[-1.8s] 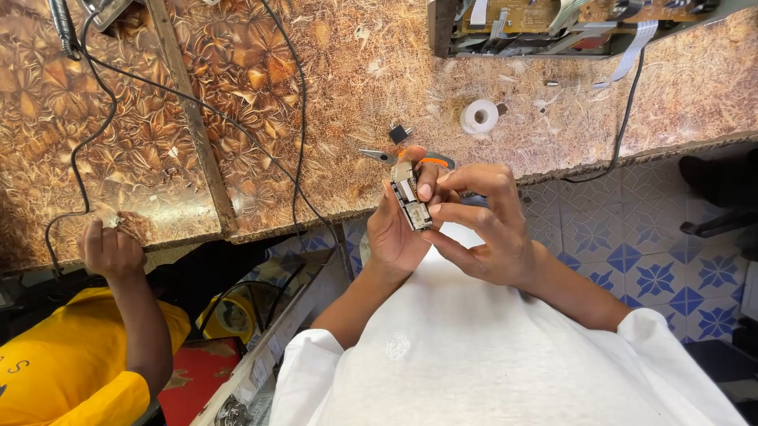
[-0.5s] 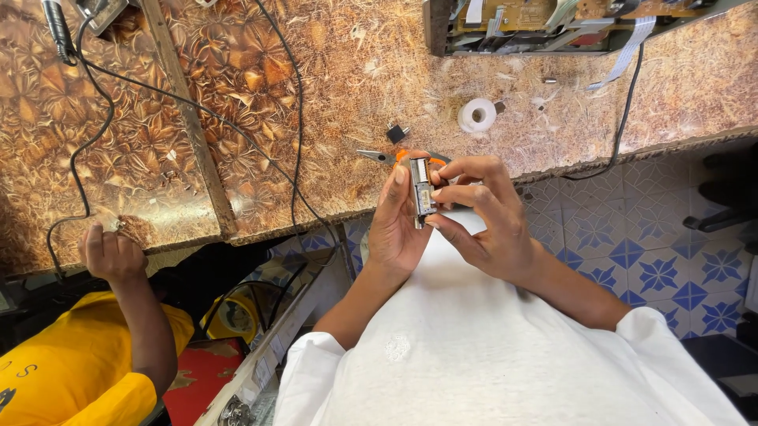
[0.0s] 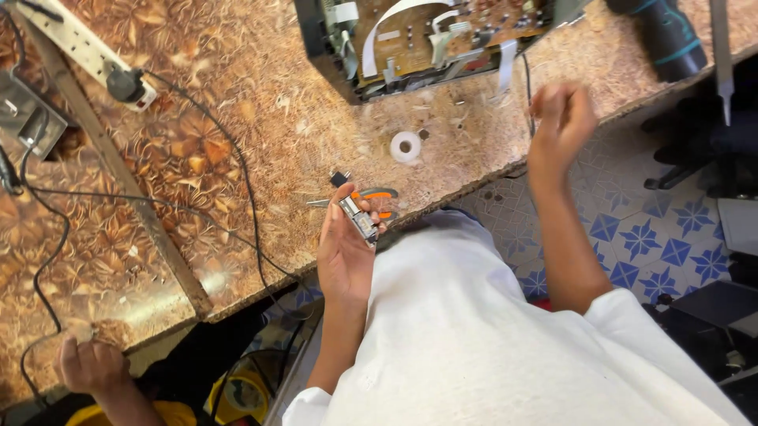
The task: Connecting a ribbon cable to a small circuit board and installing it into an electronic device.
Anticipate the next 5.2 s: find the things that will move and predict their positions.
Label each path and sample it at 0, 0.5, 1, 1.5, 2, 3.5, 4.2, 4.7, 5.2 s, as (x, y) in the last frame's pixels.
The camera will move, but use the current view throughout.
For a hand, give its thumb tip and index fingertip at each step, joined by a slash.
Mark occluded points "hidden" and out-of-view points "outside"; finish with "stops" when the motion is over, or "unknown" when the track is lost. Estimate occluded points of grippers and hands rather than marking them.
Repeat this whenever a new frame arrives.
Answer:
small metal-framed circuit board: (359, 219) (367, 234) (346, 238) (354, 233) (366, 223) (340, 212) (332, 223) (341, 220) (344, 218)
metal shield cover with hole: hidden hidden hidden (442, 181) (355, 214) (356, 166) (360, 171) stops
thin shiny metal shield plate: hidden hidden hidden hidden hidden hidden (380, 192) (359, 226) (353, 234)
left hand: (335, 209)/(349, 188) (343, 223)/(370, 194) (320, 221)/(369, 184) (327, 217)/(372, 177) (317, 214)/(345, 188) (321, 221)/(315, 182) (313, 233)/(316, 196) (331, 235)/(329, 197) (335, 239)/(332, 204)
right hand: (554, 82)/(539, 103) (567, 29)/(567, 26) (618, 65)/(600, 58) (465, 172)/(462, 165) (387, 210)/(379, 209) (379, 185)/(368, 166) (382, 180)/(360, 169) (367, 218)/(373, 208) (362, 227)/(371, 216)

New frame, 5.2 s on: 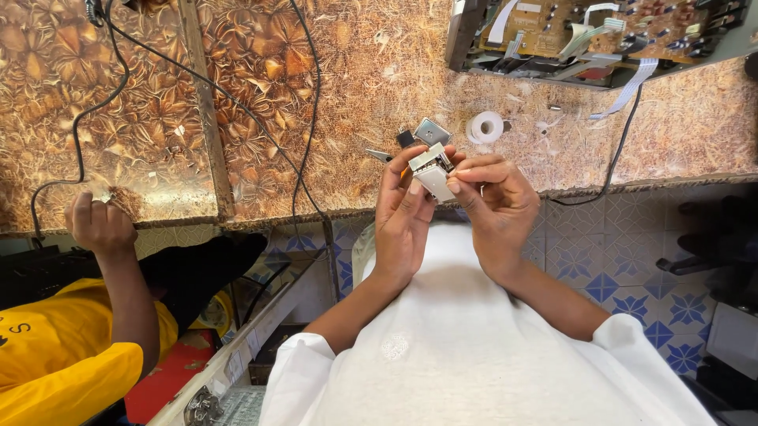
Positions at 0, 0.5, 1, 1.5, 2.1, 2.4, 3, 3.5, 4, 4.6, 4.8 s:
small metal-framed circuit board: (431, 164) (428, 167) (428, 173) (422, 172) (439, 152) (473, 143) (586, 141) (604, 146) (609, 132) stops
thin shiny metal shield plate: (435, 183) (432, 184) (436, 194) (429, 190) (450, 169) (526, 150) (561, 154) stops
white ribbon cable with blue tip: (630, 90) (630, 90) (630, 90) (630, 90) (630, 90) (630, 90) (630, 90) (654, 99) (694, 88) stops
left hand: (416, 181)/(421, 147) (416, 186)/(421, 149) (422, 192)/(423, 156) (410, 187)/(416, 152) (419, 152)/(438, 126) (448, 136)/(464, 111) (557, 136)/(573, 100) (582, 151)/(585, 108) (599, 141)/(590, 100) (593, 138)/(588, 101) (591, 141)/(584, 103)
right hand: (449, 179)/(461, 172) (445, 180)/(457, 170) (447, 190)/(456, 182) (434, 189)/(453, 178) (442, 178)/(473, 146) (521, 167)/(553, 146) (605, 135)/(621, 123) (610, 132)/(604, 126) (634, 114)/(634, 117) (633, 110)/(632, 110) (633, 111)/(637, 106)

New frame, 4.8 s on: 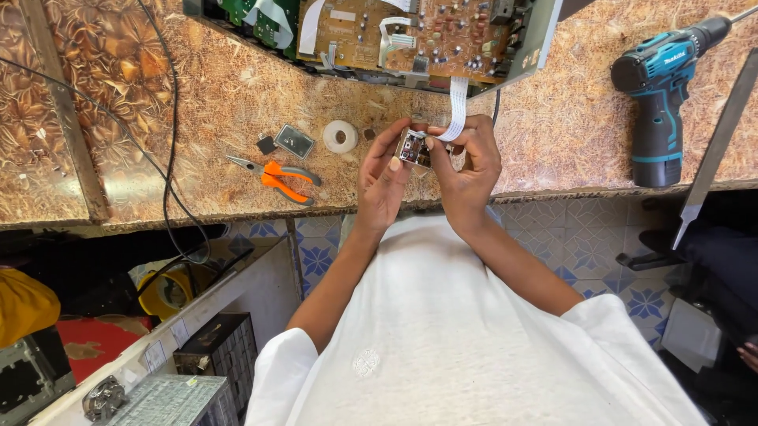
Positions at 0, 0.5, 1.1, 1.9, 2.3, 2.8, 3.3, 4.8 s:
left hand: (397, 162)/(404, 120) (400, 168)/(404, 120) (399, 165)/(398, 119) (404, 167)/(398, 121) (410, 169)/(399, 126) (415, 175)/(413, 139) (395, 158)/(387, 119) (413, 182)/(414, 126)
right hand: (426, 135)/(430, 130) (429, 137)/(428, 129) (424, 139)/(421, 130) (424, 141)/(420, 132) (421, 143)/(421, 136) (441, 148)/(428, 134) (440, 145)/(435, 138) (428, 150)/(436, 145)

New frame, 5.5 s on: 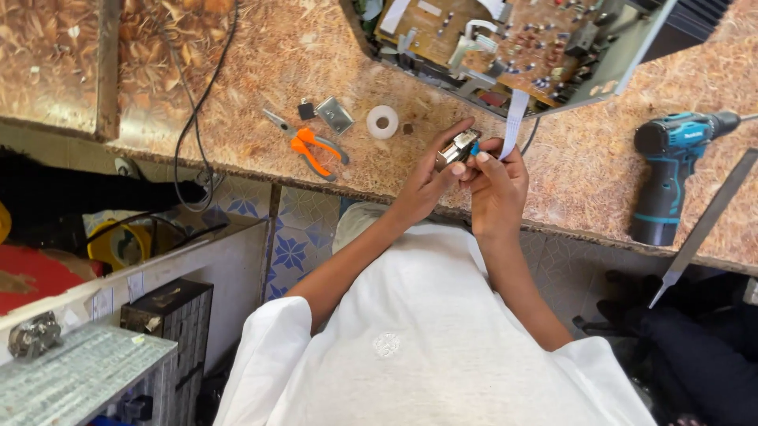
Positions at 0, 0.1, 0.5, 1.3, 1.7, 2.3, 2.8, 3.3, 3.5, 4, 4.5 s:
small metal-framed circuit board: (457, 148) (464, 149) (465, 149) (481, 139) (484, 140) (484, 140) stops
left hand: (461, 165)/(468, 122) (453, 161)/(469, 116) (457, 169)/(474, 116) (474, 167)/(483, 112) (481, 173)/(488, 114) (479, 171)/(485, 113) (478, 172)/(484, 114) stops

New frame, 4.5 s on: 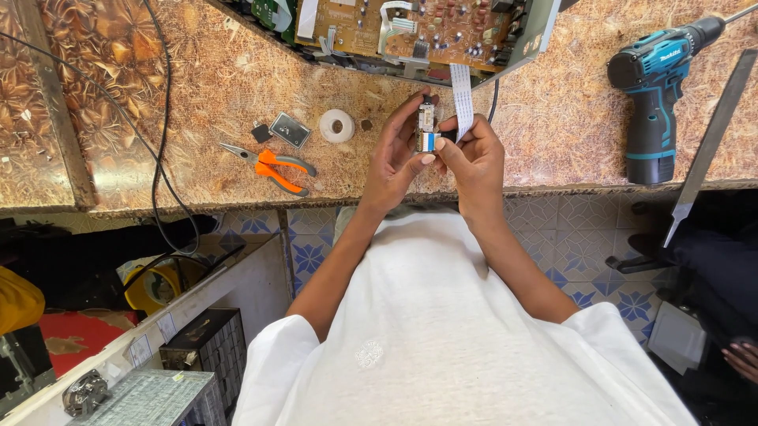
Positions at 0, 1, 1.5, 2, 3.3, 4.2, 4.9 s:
left hand: (437, 160)/(419, 98) (440, 157)/(427, 101) (437, 156)/(421, 99) (426, 152)/(422, 101) stops
right hand: (439, 139)/(444, 129) (441, 141)/(449, 138) (441, 138)/(445, 121) (437, 135)/(440, 144) (433, 135)/(441, 136) (432, 136)/(445, 143) (429, 135)/(443, 158)

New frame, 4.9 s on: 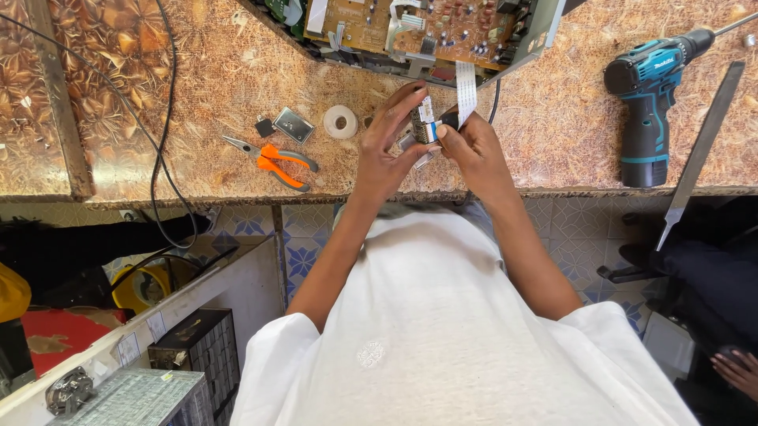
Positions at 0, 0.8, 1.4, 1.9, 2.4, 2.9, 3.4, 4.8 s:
right hand: (436, 127)/(448, 151) (434, 123)/(444, 125) (438, 123)/(440, 129) (438, 125)/(441, 125) (437, 124)/(441, 120) (437, 122)/(440, 119) (437, 120)/(446, 131) (439, 120)/(440, 125)

